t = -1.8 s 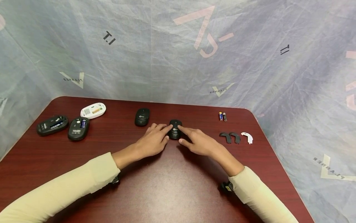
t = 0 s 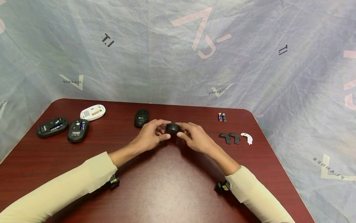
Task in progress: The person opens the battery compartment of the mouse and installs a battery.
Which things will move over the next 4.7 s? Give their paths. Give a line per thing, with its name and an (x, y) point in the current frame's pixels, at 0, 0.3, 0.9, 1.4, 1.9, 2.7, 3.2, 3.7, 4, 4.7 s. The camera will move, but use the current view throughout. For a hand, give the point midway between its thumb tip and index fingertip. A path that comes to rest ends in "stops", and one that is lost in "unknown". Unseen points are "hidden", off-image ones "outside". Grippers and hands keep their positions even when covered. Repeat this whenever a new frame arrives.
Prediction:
black wireless mouse: (173, 130) (173, 129) (172, 134) (172, 137) stops
black battery cover: hidden (174, 126) (174, 125) (174, 126) (174, 128) (174, 121) (181, 119) (190, 128) (197, 130) (207, 134)
right hand: (177, 129) (177, 128) (177, 131) (175, 127) (174, 130) (174, 123) (182, 119) (191, 127) (198, 129) (208, 134)

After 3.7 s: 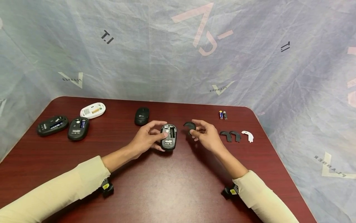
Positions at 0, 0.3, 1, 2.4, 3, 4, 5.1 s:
black battery cover: (190, 126) (197, 128) (207, 132) (215, 135) stops
right hand: (191, 126) (199, 127) (208, 132) (220, 129) (229, 115) (226, 113) (228, 112)

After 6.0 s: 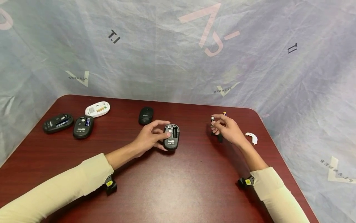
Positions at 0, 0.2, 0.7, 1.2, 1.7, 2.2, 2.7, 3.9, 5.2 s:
black wireless mouse: (171, 136) (172, 136) (173, 136) (174, 137) (175, 137) (174, 137) (173, 137) (155, 142) (123, 132)
black and silver battery: (212, 122) (207, 124) (196, 126) (188, 128) (180, 129) (178, 132) (178, 133) (159, 138) (127, 128)
left hand: (170, 129) (170, 129) (172, 129) (173, 130) (174, 130) (173, 129) (173, 130) (152, 135) (119, 125)
right hand: (213, 119) (209, 121) (198, 124) (188, 125) (181, 126) (179, 128) (179, 128) (162, 137) (130, 132)

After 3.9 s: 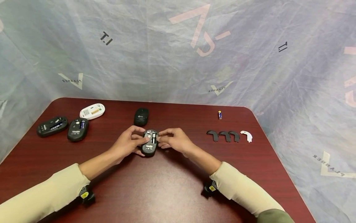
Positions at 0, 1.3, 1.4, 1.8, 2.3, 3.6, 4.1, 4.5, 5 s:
black wireless mouse: (150, 142) (118, 133) (115, 131) (108, 127) (103, 124) (99, 125) stops
black and silver battery: (154, 138) (122, 129) (120, 128) (113, 124) (107, 121) stops
left hand: (147, 136) (114, 127) (112, 126) (104, 122) (98, 120) (125, 115) (133, 113) (138, 113) (141, 117)
right hand: (157, 138) (125, 133) (124, 132) (116, 129) (111, 129) (136, 119) (149, 115) (145, 116) (149, 119)

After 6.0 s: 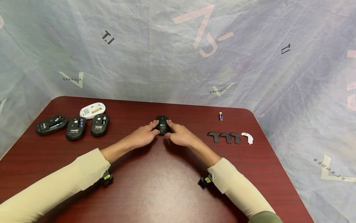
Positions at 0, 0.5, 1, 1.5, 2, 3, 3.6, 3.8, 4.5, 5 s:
black wireless mouse: (162, 125) (170, 127) (176, 129) (179, 132) (178, 133) (174, 129) (173, 134) (172, 136) (171, 137) (171, 140)
left hand: (159, 125) (169, 127) (174, 131) (176, 134) (174, 134) (173, 128) (173, 126) (172, 129) (171, 130) (171, 133)
right hand: (166, 126) (174, 127) (179, 130) (184, 135) (182, 135) (178, 130) (175, 126) (174, 129) (173, 129) (177, 123)

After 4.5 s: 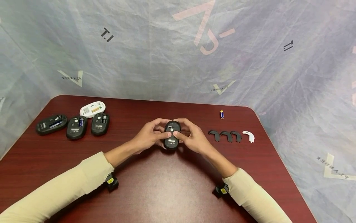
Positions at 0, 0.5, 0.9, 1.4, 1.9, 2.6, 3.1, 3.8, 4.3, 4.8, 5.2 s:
black battery cover: (175, 125) (178, 120) (187, 121) (195, 133) (199, 134) (199, 136) (199, 136) (199, 136) (199, 136) (199, 136) hidden
blue and yellow battery: (222, 115) (222, 115) (222, 115) (222, 115) (222, 115) (222, 115) (222, 115) (218, 114) (201, 115) (183, 120) (172, 125)
right hand: (174, 128) (178, 122) (187, 122) (195, 133) (198, 135) (212, 118) (223, 112) (217, 112) (200, 111) (182, 117) (172, 121)

